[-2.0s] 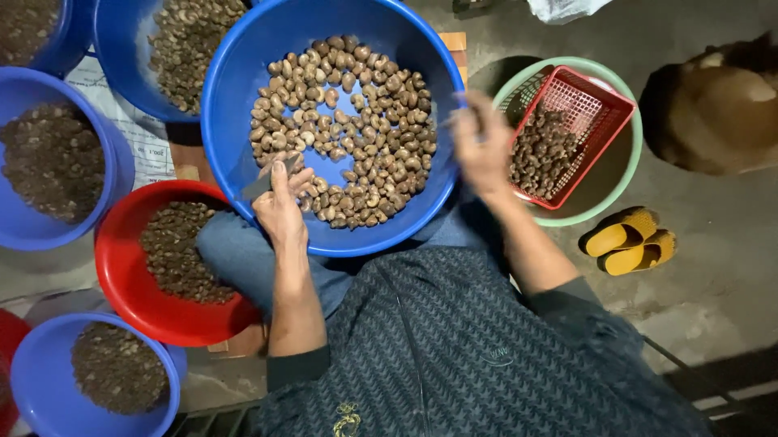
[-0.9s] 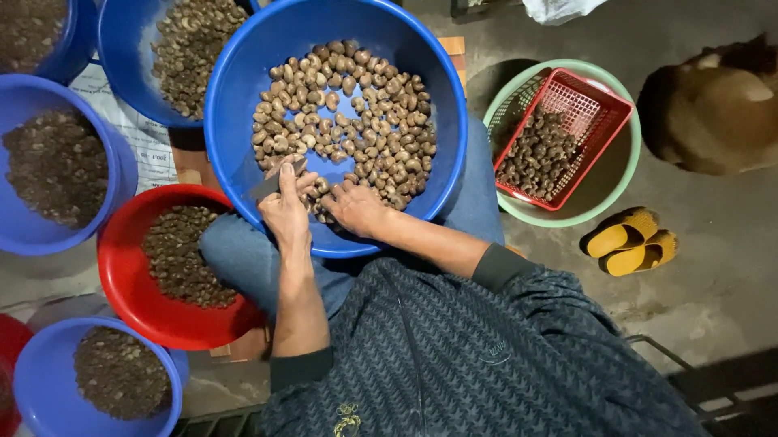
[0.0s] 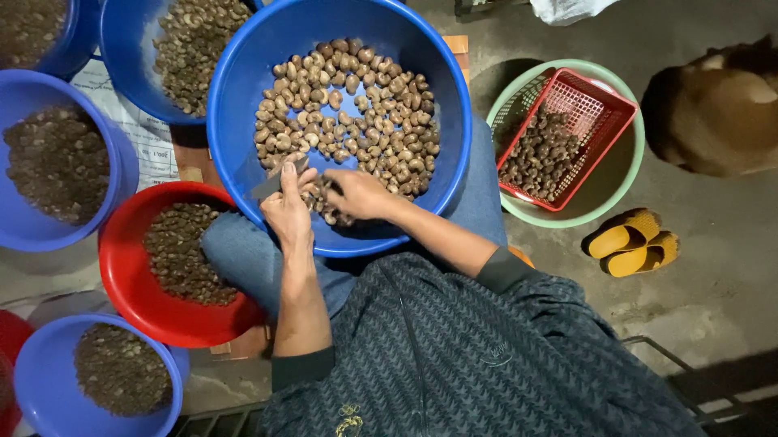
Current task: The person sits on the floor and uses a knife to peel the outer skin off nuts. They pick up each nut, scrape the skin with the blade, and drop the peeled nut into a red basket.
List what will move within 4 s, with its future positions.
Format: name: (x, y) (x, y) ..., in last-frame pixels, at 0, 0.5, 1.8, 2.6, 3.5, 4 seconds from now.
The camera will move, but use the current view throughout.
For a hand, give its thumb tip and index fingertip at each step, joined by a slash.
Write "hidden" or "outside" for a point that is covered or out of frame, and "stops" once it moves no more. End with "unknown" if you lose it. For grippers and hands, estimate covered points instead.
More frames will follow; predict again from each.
brown nut: (325, 183) (321, 164) (322, 154) (324, 161) hidden hidden
left hand: (287, 152)/(312, 164) (304, 162)/(308, 159) stops
right hand: (328, 196)/(323, 180) (323, 165)/(319, 149) (325, 157)/(315, 151) (322, 167)/(320, 150) (534, 153)/(552, 143) (367, 182)/(359, 168)

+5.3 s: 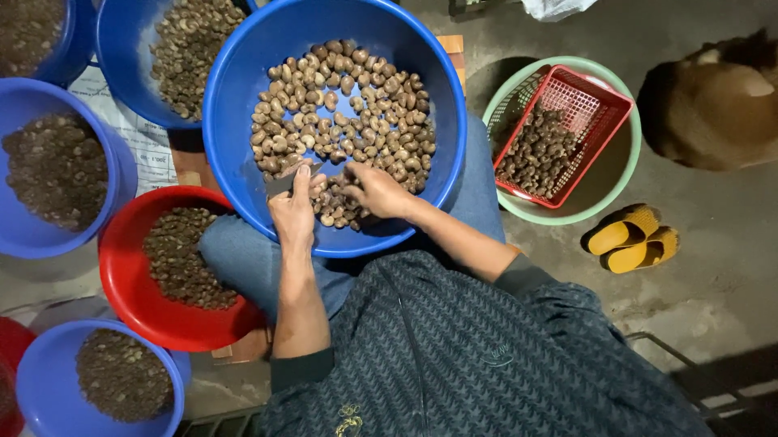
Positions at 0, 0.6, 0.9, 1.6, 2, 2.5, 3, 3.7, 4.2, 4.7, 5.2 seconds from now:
small gray knife: (292, 181) (290, 181) (290, 182) (291, 183) (290, 185) (289, 183) (280, 184) (267, 186) (255, 186) (264, 183) (277, 183)
brown nut: (344, 182) (323, 164) (323, 160) (325, 168) (325, 166) (322, 168) (336, 161) hidden hidden hidden hidden
left hand: (304, 167)/(310, 162) (305, 156)/(308, 161) (303, 165)/(310, 157) (304, 166)/(307, 157) (300, 159)/(311, 159) (299, 162)/(304, 162) (293, 168)/(299, 162) (279, 175)/(284, 165) (264, 175)/(264, 166) (275, 168)/(283, 162) (289, 166)/(293, 163)
right hand: (346, 193)/(346, 182) (324, 169)/(325, 154) (328, 160)/(324, 150) (323, 172)/(325, 175) (325, 175)/(325, 167) (325, 176)/(330, 160) (340, 168)/(335, 159) (562, 133)/(568, 122) (323, 180)/(305, 162) (307, 178)/(310, 167) (317, 156)/(313, 141)

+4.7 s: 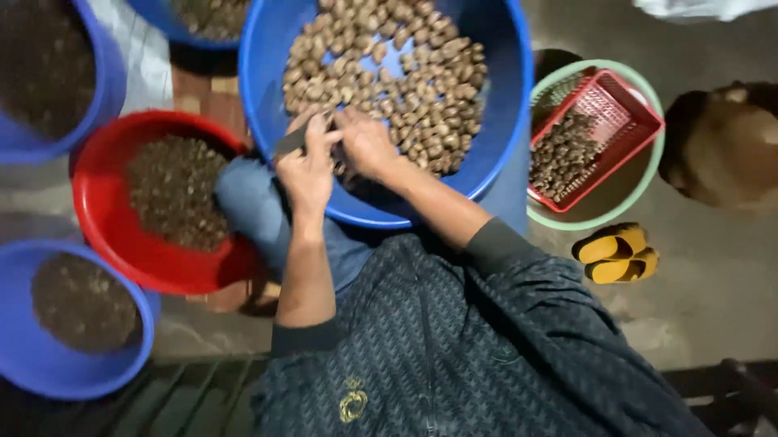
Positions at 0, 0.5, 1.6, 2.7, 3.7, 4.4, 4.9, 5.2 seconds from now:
brown nut: hidden (351, 107) (342, 127) (339, 130) (343, 121) (343, 131) (480, 92) hidden
left hand: (316, 121)/(325, 115) (330, 122)/(332, 119) (326, 111)/(336, 140) (327, 119)/(327, 118) (329, 121)/(335, 120) (330, 112)/(339, 165) (315, 120)/(327, 123) (323, 124)/(332, 114)
right hand: (331, 137)/(336, 125) (356, 115)/(352, 98) (343, 136)/(344, 107) (345, 141)/(352, 126) (350, 125)/(353, 98) (343, 139)/(346, 114) (475, 98)/(493, 75) (578, 133)/(580, 124)

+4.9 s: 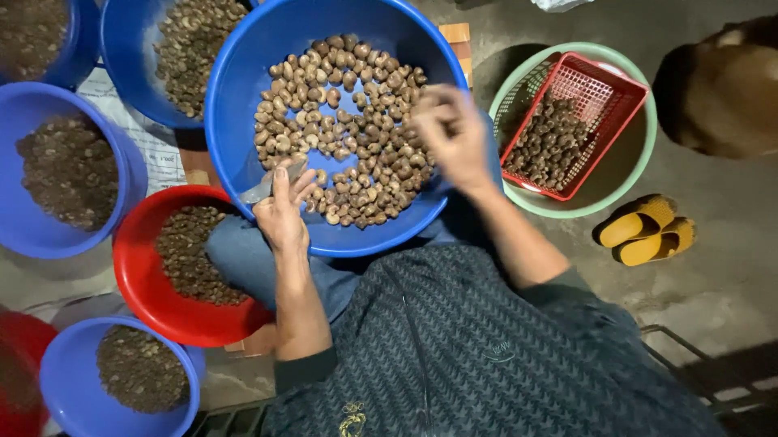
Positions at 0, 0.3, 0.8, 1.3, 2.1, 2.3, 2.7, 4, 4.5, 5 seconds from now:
small gray knife: (271, 183) (279, 182) (268, 179) (271, 180) (289, 179) (288, 179) (287, 182) (288, 185) (275, 178) (276, 182)
brown nut: hidden hidden hidden hidden (320, 163) (322, 160) (318, 164) (319, 165) (465, 115) hidden
left hand: (280, 169)/(295, 168) (291, 170)/(301, 159) (280, 170)/(288, 157) (280, 171)/(290, 158) (303, 170)/(303, 157) (301, 170)/(302, 160) (300, 166)/(302, 162) (301, 169)/(302, 163) (287, 167)/(294, 160) (286, 171)/(301, 163)
right hand: (418, 116)/(428, 92) (549, 120)/(548, 111) (390, 131)/(377, 113) (344, 157)/(331, 143) (325, 164)/(314, 139) (325, 165)/(313, 138) (321, 167)/(318, 156) (321, 170)/(318, 164) (462, 120)/(467, 90) (506, 98)/(510, 80)

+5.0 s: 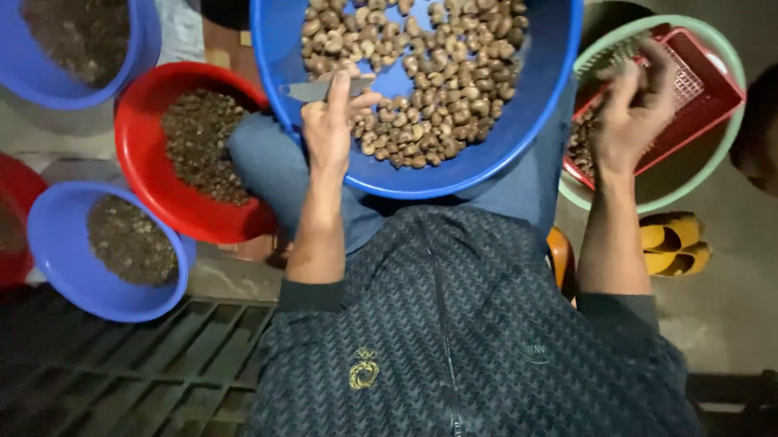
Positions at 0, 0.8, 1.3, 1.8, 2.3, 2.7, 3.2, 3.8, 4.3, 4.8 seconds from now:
pale brown nut: hidden hidden (375, 72) (374, 75) (371, 77) (373, 77) (371, 80) (378, 74) (380, 82) (489, 61)
left hand: (341, 80)/(357, 75) (325, 74)/(340, 65) (347, 55)/(366, 104) (355, 59)/(365, 73) (357, 67)/(361, 81) (357, 62)/(365, 74) (361, 64)/(367, 69) (356, 72)/(365, 67) (359, 85)/(365, 71) (342, 80)/(351, 70)
right hand: (620, 63)/(636, 42) (373, 58)/(369, 48) (380, 79)/(374, 55) (378, 80)/(371, 53) (378, 82)/(373, 69) (378, 77)/(374, 65) (375, 85)/(380, 79) (376, 87)/(382, 59) (379, 95)/(379, 63) (481, 68)/(495, 40)

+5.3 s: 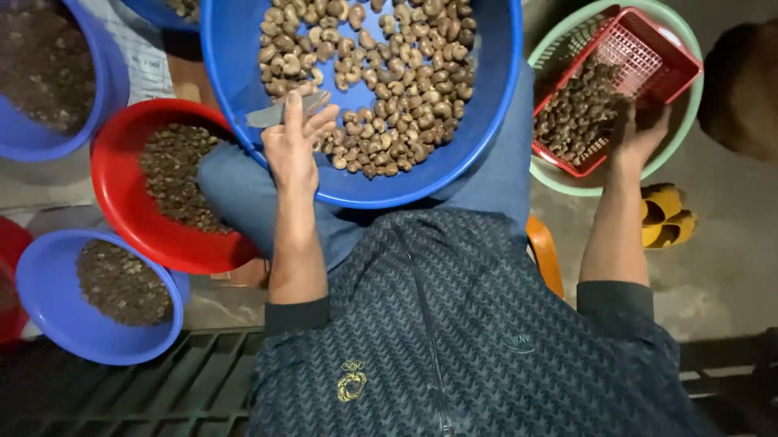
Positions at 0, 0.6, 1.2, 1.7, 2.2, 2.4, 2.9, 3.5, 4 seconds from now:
small gray knife: (286, 110) (277, 116) (281, 119) (298, 121) (295, 122) (296, 122) (291, 123) (279, 123) (254, 122)
brown nut: hidden hidden (392, 63) (335, 98) (334, 106) (333, 109) (330, 104) (414, 81) hidden
left hand: (295, 100)/(309, 89) (303, 108)/(317, 103) (304, 90)/(328, 109) (322, 108)/(322, 107) (315, 111)/(318, 103) (315, 111)/(318, 101) (316, 103)/(321, 105) (301, 95)/(312, 108) (268, 103)/(277, 90)
right hand: (637, 101)/(648, 90) (444, 27)/(444, 17) (392, 74)/(397, 46) (337, 105)/(333, 75) (337, 109)/(344, 78) (330, 113)/(345, 95) (331, 108)/(348, 108) (408, 91)/(419, 72) (594, 81)/(616, 73)

